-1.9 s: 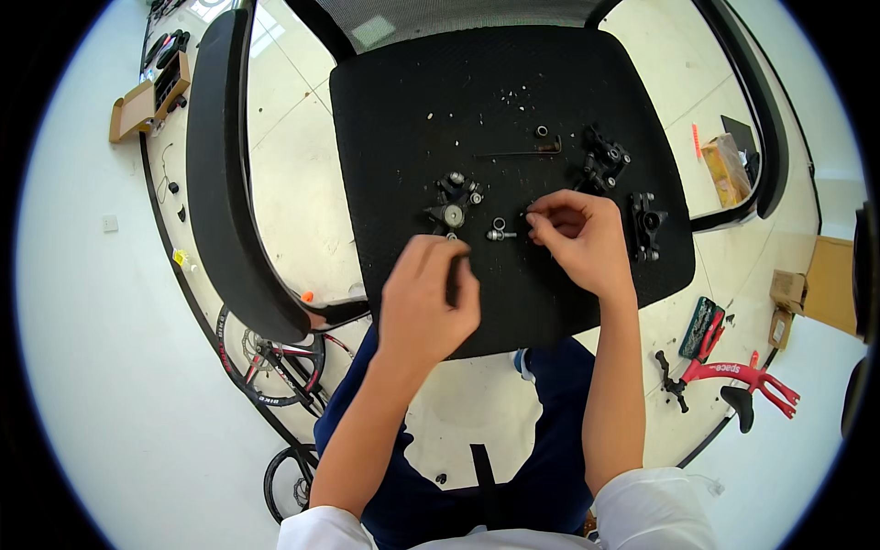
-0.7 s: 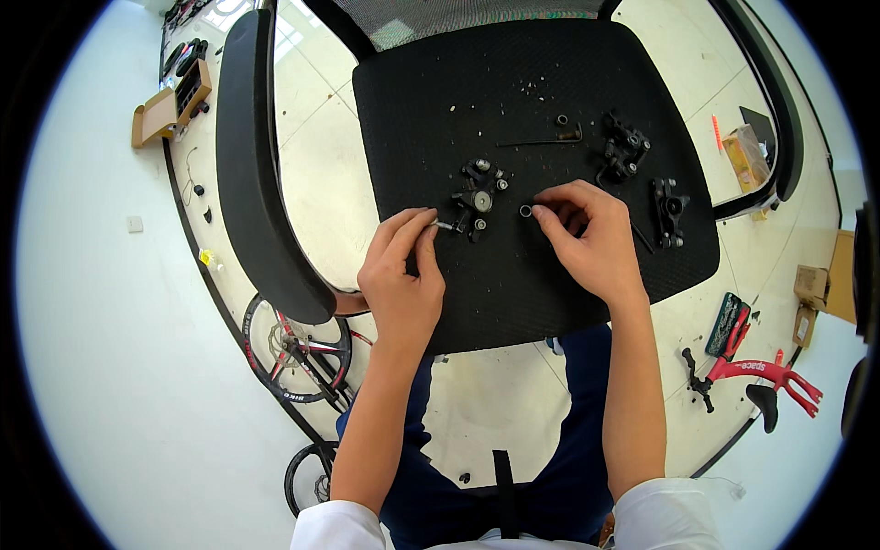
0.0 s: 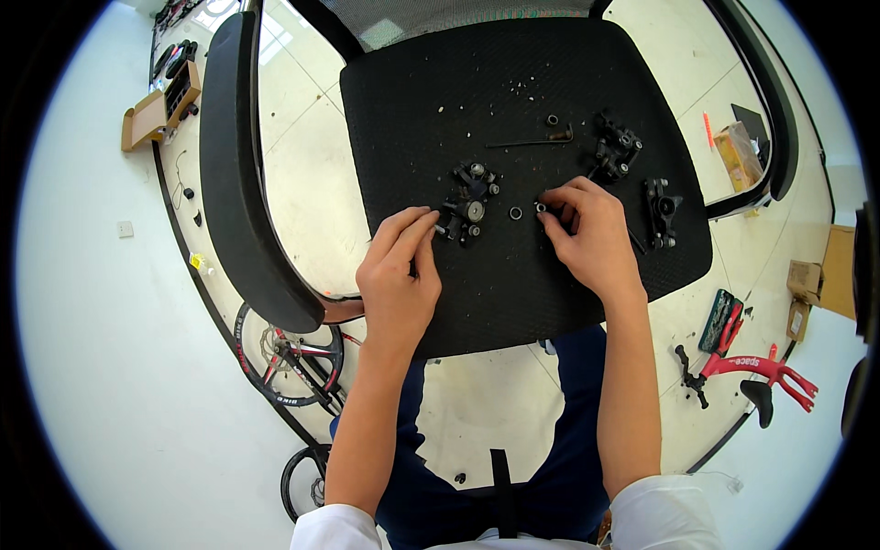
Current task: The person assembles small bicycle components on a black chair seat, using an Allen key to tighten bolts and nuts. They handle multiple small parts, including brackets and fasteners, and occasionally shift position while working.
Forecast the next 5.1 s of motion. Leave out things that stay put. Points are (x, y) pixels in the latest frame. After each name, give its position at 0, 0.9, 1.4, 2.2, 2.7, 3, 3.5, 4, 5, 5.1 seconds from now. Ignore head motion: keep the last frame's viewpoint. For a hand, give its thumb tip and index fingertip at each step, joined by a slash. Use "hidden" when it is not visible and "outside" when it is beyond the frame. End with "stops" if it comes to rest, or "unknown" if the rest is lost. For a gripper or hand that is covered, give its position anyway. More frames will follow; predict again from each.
black brake caliper body: (470, 208) (470, 208) (460, 193) (440, 187) (430, 189) (425, 188) (425, 185) (430, 184) (433, 191) (441, 191)
black caliper mounting bracket: (483, 183) (483, 183) (478, 179) (462, 176) (456, 184) (461, 188) (462, 186) (465, 189) (461, 194) (468, 194)
thick black Allen key: (637, 242) (637, 242) (637, 242) (637, 242) (637, 242) (637, 242) (593, 175) (584, 188) (515, 240) (535, 235)
silver bolt with washers: (441, 231) (449, 233) (447, 229) (436, 225) (429, 224) (425, 219) (424, 217) (434, 221) (439, 226) (446, 226)
small silver washer: (540, 208) (497, 225) hidden hidden hidden hidden hidden hidden hidden hidden
left hand: (425, 230)/(430, 213) (441, 235)/(440, 216) (437, 233)/(433, 212) (426, 229)/(419, 212) (426, 228)/(414, 211) (418, 221)/(409, 207) (418, 220)/(409, 206) (429, 227)/(420, 209) (439, 231)/(427, 214) (443, 231)/(429, 213)
right hand: (550, 218)/(549, 204) (505, 235)/(503, 222) (462, 240)/(462, 222) (449, 234)/(447, 219) (472, 224)/(458, 209) (510, 204)/(513, 193) (597, 179)/(595, 168) (582, 198)/(587, 184) (530, 261)/(533, 252) (546, 253)/(549, 245)

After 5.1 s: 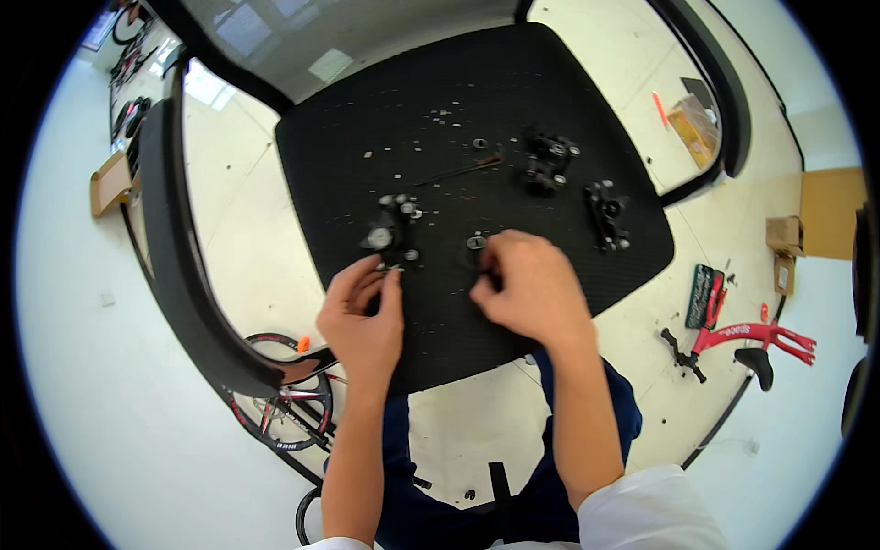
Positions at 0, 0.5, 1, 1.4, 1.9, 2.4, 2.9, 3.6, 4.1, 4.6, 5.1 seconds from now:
black brake caliper body: (382, 235) (386, 238) (393, 233) (397, 235) (404, 232) (404, 233) (410, 235) (410, 234) (420, 238) (426, 245) (422, 239)
black caliper mounting bracket: (408, 234) (412, 236) (413, 232) (415, 232) (424, 229) (424, 230) (430, 233) (426, 226) (448, 194) (482, 199) (465, 200)
thick black Allen key: (474, 268) (537, 281) (537, 281) (537, 281) (537, 281) (537, 281) (537, 281) (537, 281) (537, 281) (537, 281) (501, 249)
silver bolt with washers: (393, 268) (399, 268) (404, 268) (409, 267) (414, 269) (414, 268) hidden hidden (422, 271) (418, 279) hidden
left hand: (391, 274)/(375, 258) (396, 274)/(380, 262) (402, 273)/(390, 259) (406, 274)/(392, 260) (407, 274)/(400, 259) (411, 276)/(400, 262) (414, 276)/(408, 264) (419, 274)/(411, 261) (418, 279)/(412, 266) (413, 283)/(407, 271) (447, 253)/(418, 228)
right hand: (495, 279)/(497, 269) (420, 273)/(424, 245) (423, 256)/(420, 246) (427, 256)/(424, 246) (434, 255)/(428, 246) (433, 256)/(431, 247) (438, 257)/(436, 252) (444, 274)/(431, 218) (473, 190)/(470, 177) (500, 183)/(505, 184) (516, 253)/(522, 252)

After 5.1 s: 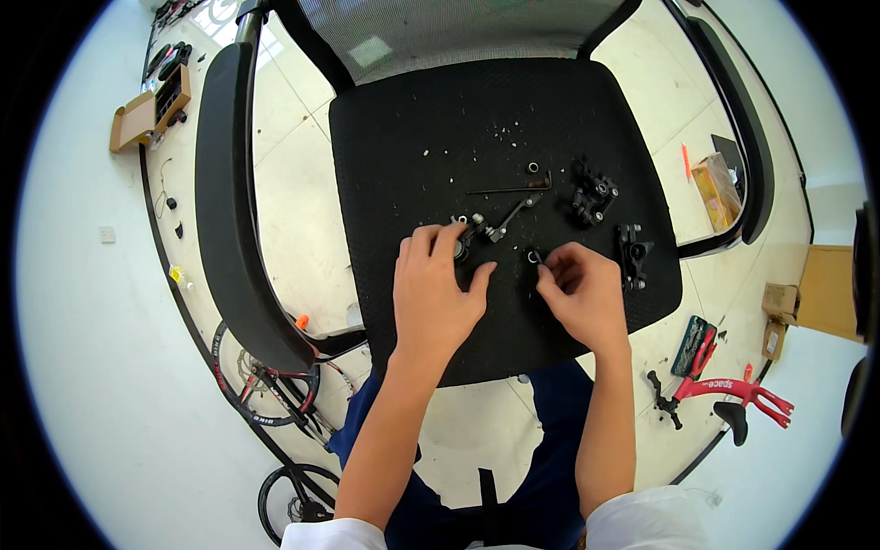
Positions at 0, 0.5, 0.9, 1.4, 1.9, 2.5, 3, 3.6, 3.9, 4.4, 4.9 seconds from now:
black brake caliper body: (463, 243) (448, 257) (446, 273) (457, 279) (473, 283) (476, 288) (482, 284) (493, 282) (495, 275) (507, 284) (492, 274)
black caliper mounting bracket: (512, 216) (468, 268) (449, 269) (432, 282) (442, 285) (450, 289) (455, 298) (471, 292) (479, 289) (480, 295) (478, 282)
thick black Allen key: (545, 268) (574, 272) (558, 246) (573, 243) (578, 245) (579, 255) (567, 258) (573, 235) (574, 241) (570, 246) (592, 237)
left hand: (483, 262)/(462, 233) (455, 247)/(457, 244) (431, 249)/(454, 258) (443, 242)/(471, 269) (454, 249)/(488, 275) (463, 259)/(492, 274) (473, 272)/(486, 274) (487, 267)/(494, 269) (509, 283)/(500, 270) (500, 280)/(510, 278) (491, 266)/(498, 264)
right hand: (545, 274)/(551, 274) (584, 240)/(574, 222) (570, 234)/(566, 221) (558, 244)/(556, 240) (558, 247)/(558, 239) (558, 251)/(552, 246) (551, 251)/(539, 250) (562, 242)/(550, 220) (570, 218)/(542, 235) (566, 249)/(561, 235) (561, 236)/(557, 226)

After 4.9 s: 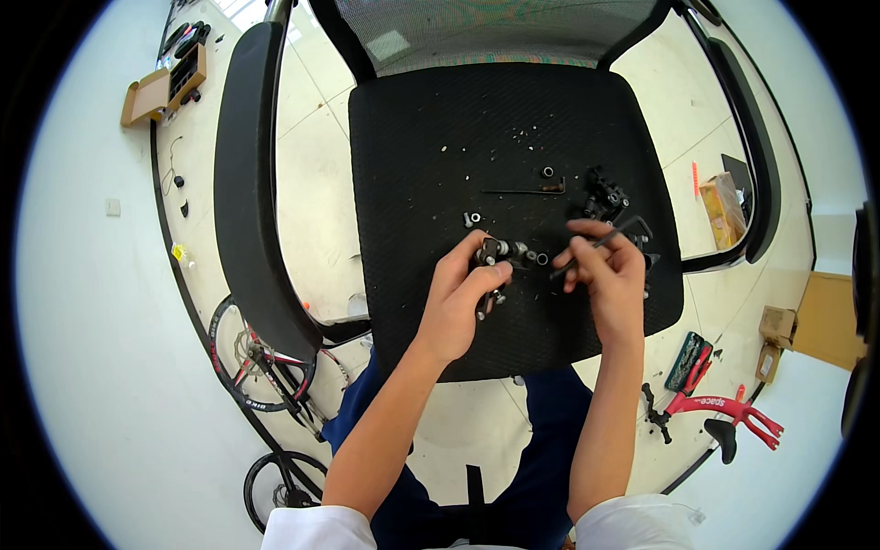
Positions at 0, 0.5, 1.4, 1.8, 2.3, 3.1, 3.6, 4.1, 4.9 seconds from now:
black brake caliper body: (500, 272) (507, 258) (511, 275) (521, 281) (499, 274) (513, 258) (494, 263) (492, 261) (492, 280)
black caliper mounting bracket: (487, 279) (520, 263) (550, 276) (565, 280) (490, 279) (523, 281) (517, 256) (501, 246) (512, 259)
thick black Allen key: (601, 243) (547, 216) stops
left hand: (501, 264)/(507, 263) (504, 260)/(502, 251) (518, 272)/(524, 247) (522, 268)/(527, 255) (511, 274)/(516, 248) (504, 277)/(520, 219) (494, 241)/(505, 241) (509, 259)/(508, 243) (489, 272)/(505, 227)
right hand: (570, 241)/(566, 230) (515, 254)/(530, 241) (529, 278)/(537, 263) (547, 281)/(557, 248) (526, 280)/(527, 268) (533, 253)/(528, 262) (509, 272)/(523, 261) (518, 254)/(518, 237) (506, 268)/(524, 252)

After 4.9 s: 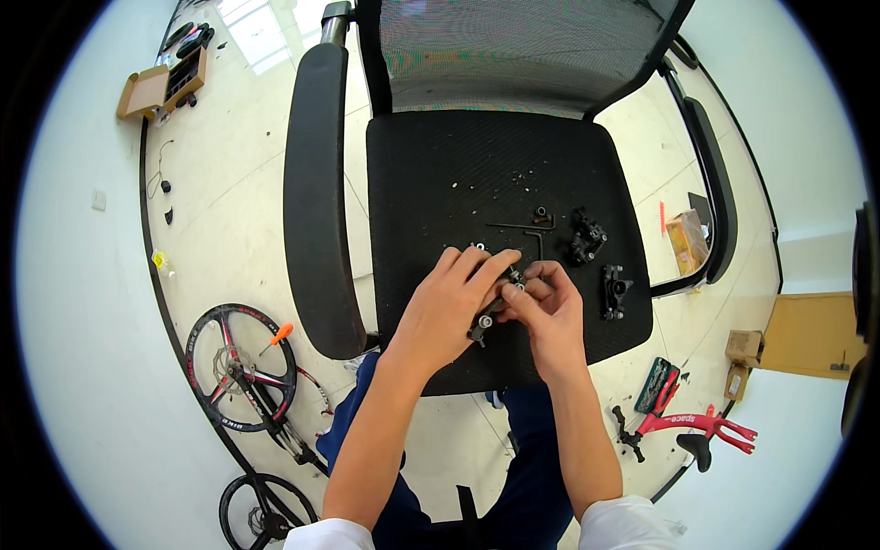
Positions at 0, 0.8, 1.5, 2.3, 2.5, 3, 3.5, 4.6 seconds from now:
black brake caliper body: (495, 300) (469, 285) (489, 291) (460, 281) (465, 281) (476, 277) (464, 273) (447, 257)
black caliper mounting bracket: (517, 280) (533, 283) (527, 319) (521, 287) (522, 286) (497, 286) (512, 287) hidden
silver bolt with washers: (481, 335) (481, 335) (481, 335) (481, 335) (481, 335) (481, 335) (481, 335) (485, 278)
left hand: (493, 294)/(509, 255) (467, 252)/(486, 256) (480, 268)/(493, 260) (449, 260)/(466, 255) (456, 263)/(467, 255) (478, 269)/(477, 251) (460, 259)/(458, 243) (426, 232)/(444, 218)
right hand: (508, 289)/(522, 277) (524, 288)/(525, 274) (505, 269)/(499, 258) (519, 305)/(530, 299) (516, 290)/(514, 285) (501, 292)/(498, 286) (515, 285)/(509, 284) (494, 278)/(487, 276)

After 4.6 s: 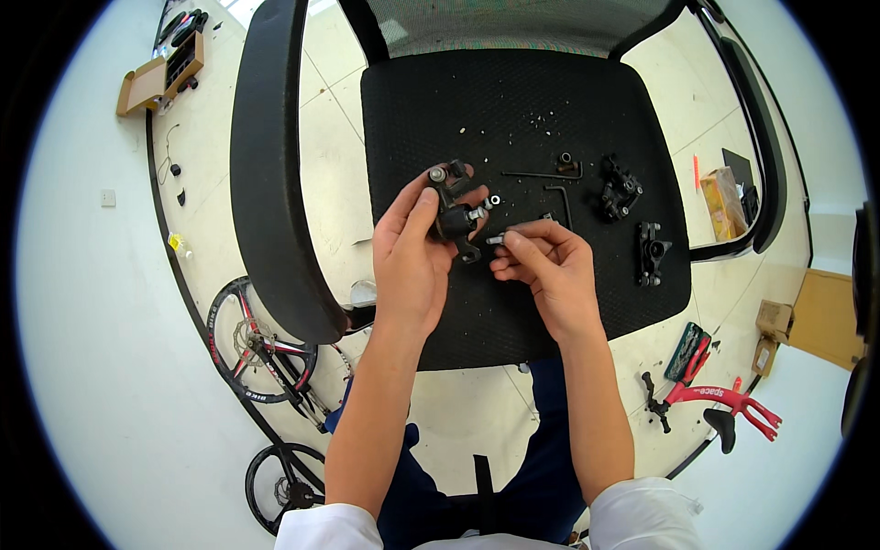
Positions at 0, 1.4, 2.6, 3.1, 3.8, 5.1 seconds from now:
black brake caliper body: (454, 214) (442, 221) (431, 217) (436, 219) (452, 220) (485, 230)
thick black Allen key: (567, 206) (567, 206) (567, 206) (567, 206) (562, 241) (568, 198)
silver bolt with washers: (496, 239) (464, 250) (460, 237) (465, 241) (481, 242) (504, 261)
small silver washer: hidden (435, 273) (474, 242) (464, 241) (477, 244) (502, 263)
left hand: (426, 187)/(449, 169) (427, 214)/(422, 195) (418, 205)/(404, 194) (423, 208)/(410, 198) (440, 210)/(426, 198) (478, 221)/(465, 205)
right hand: (511, 237)/(504, 235) (467, 262)/(465, 249) (482, 251)/(481, 235) (487, 258)/(489, 232) (553, 232)/(561, 244) (550, 229)/(553, 213)

